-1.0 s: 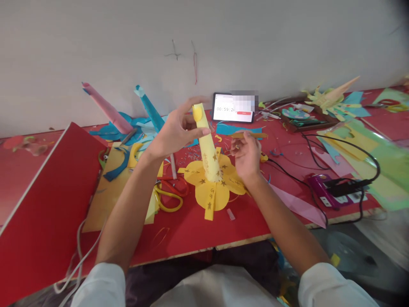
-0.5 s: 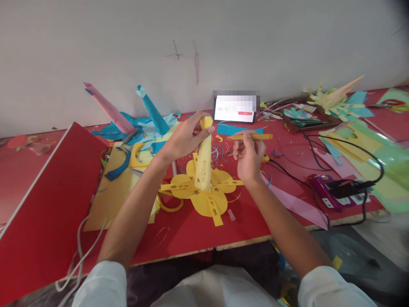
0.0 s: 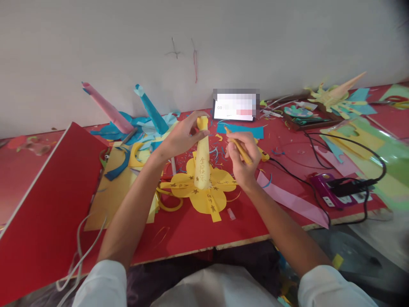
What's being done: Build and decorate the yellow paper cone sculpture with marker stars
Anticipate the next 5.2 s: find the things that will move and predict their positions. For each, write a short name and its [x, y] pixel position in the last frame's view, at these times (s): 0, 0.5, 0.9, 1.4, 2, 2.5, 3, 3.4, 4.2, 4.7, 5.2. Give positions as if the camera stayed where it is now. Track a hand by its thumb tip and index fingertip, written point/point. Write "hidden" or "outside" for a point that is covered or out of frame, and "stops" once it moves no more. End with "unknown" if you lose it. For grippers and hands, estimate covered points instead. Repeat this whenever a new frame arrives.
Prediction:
yellow marker pen: [240, 143] [228, 151] [230, 151] stops

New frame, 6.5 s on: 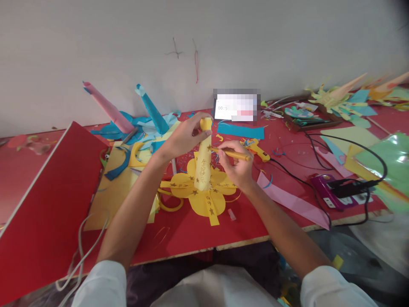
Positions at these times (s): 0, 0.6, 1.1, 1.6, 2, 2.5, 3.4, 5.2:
yellow marker pen: [232, 153] [234, 153] [232, 154] [233, 153] [234, 152] [233, 152] [235, 152] [238, 147]
left hand: [210, 132]/[213, 120] [210, 133]/[213, 120] [210, 132]/[213, 120] [210, 132]/[214, 120] [211, 133]/[213, 120] [210, 132]/[214, 120] [209, 132]/[212, 120] [217, 129]/[219, 110]
right hand: [220, 151]/[218, 150] [222, 150]/[220, 149] [220, 152]/[219, 152] [222, 150]/[221, 152] [223, 149]/[222, 149] [221, 150]/[220, 149] [223, 150]/[221, 151] [231, 143]/[226, 133]

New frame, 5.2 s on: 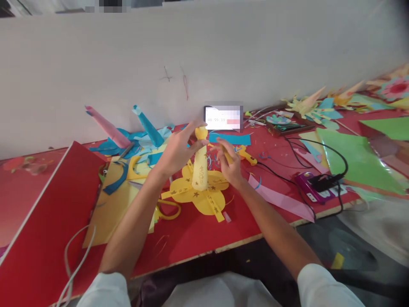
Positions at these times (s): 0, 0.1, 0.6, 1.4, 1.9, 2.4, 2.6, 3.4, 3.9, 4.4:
yellow paper cone sculpture with flower base: [200, 177] [201, 177] [205, 176] [197, 166] [195, 167] [199, 169] [201, 166] [200, 167] [197, 168] [198, 163]
yellow marker pen: [226, 154] [222, 158] [220, 156] [221, 153] [228, 159] [225, 159] [220, 164] [215, 161] [213, 163] [210, 160]
left hand: [206, 140]/[207, 125] [207, 139]/[209, 127] [209, 139]/[207, 136] [201, 166]/[193, 145] [196, 172]/[187, 156] [197, 174]/[192, 158] [197, 176]/[195, 159] [196, 175]/[195, 159] [196, 175]/[189, 156] [196, 173]/[194, 163]
right hand: [220, 152]/[215, 143] [217, 155]/[212, 148] [215, 159]/[211, 151] [214, 157]/[210, 152] [221, 160]/[217, 160] [219, 160]/[215, 160] [214, 163]/[211, 163] [204, 168]/[207, 162] [205, 170]/[204, 166] [201, 170]/[201, 159]

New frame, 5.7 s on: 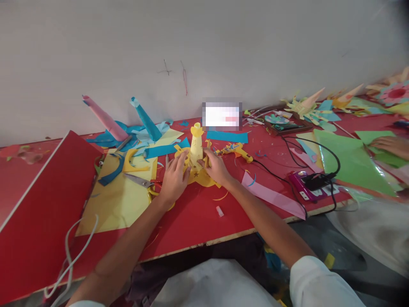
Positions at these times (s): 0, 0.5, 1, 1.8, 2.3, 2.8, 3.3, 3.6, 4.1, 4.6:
yellow paper cone sculpture with flower base: [197, 157] [197, 157] [196, 158] [196, 159] [195, 162] [195, 160] [197, 164] [197, 164] [192, 166] [192, 168]
yellow marker pen: [208, 154] [206, 156] [205, 157] [206, 154] [212, 152] [247, 93] [233, 137] [226, 145] [236, 108] [221, 113]
left hand: [189, 167]/[190, 151] [190, 168]/[191, 153] [200, 153]/[195, 130] [199, 131]/[199, 126] [197, 133]/[202, 124] [195, 130]/[200, 125] [200, 132]/[205, 121] [200, 135]/[206, 126] [191, 127]/[196, 115] [192, 131]/[196, 122]
right hand: [198, 160]/[196, 152] [194, 163]/[195, 152] [194, 162]/[195, 151] [194, 161]/[196, 152] [206, 154]/[203, 147] [250, 85]/[229, 84] [225, 130]/[221, 126] [218, 140]/[213, 133] [218, 100]/[212, 105] [199, 110]/[198, 110]

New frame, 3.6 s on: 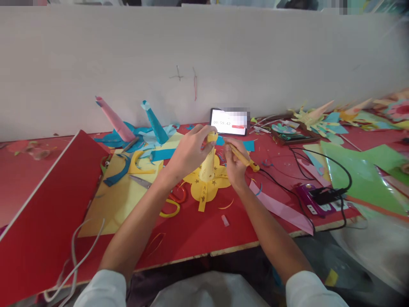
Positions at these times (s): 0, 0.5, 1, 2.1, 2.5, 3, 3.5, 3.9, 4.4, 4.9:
yellow paper cone sculpture with flower base: [207, 171] [202, 174] [202, 175] [201, 172] [201, 172] [200, 172] [200, 173] [199, 172] [195, 174] [194, 173]
yellow marker pen: [237, 153] [255, 119] [238, 123] [219, 130] [218, 130] [221, 129] [220, 131] stops
left hand: [212, 142]/[219, 134] [204, 134]/[210, 122] [204, 138]/[208, 129] [199, 129]/[201, 121] stops
right hand: [229, 148]/[225, 141] [237, 110]/[228, 115] [216, 120]/[214, 118] [201, 126]/[201, 125] [200, 126]/[200, 128] [204, 124]/[203, 125] [203, 126]/[202, 128] stops

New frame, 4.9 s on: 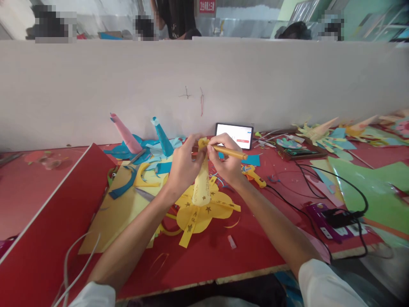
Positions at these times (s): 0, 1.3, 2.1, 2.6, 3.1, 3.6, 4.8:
yellow marker pen: [227, 151] [231, 149] [235, 147] [237, 144] [233, 150] [232, 150] [238, 151]
left hand: [206, 148]/[208, 140] [206, 147]/[208, 139] [209, 153]/[207, 146] [212, 154]/[209, 151] [210, 149]/[208, 143] stops
right hand: [211, 145]/[209, 148] [213, 144]/[213, 146] [218, 141]/[218, 142] [219, 139]/[219, 142] [214, 145]/[213, 144] [214, 145]/[213, 145] [218, 146]/[216, 143]

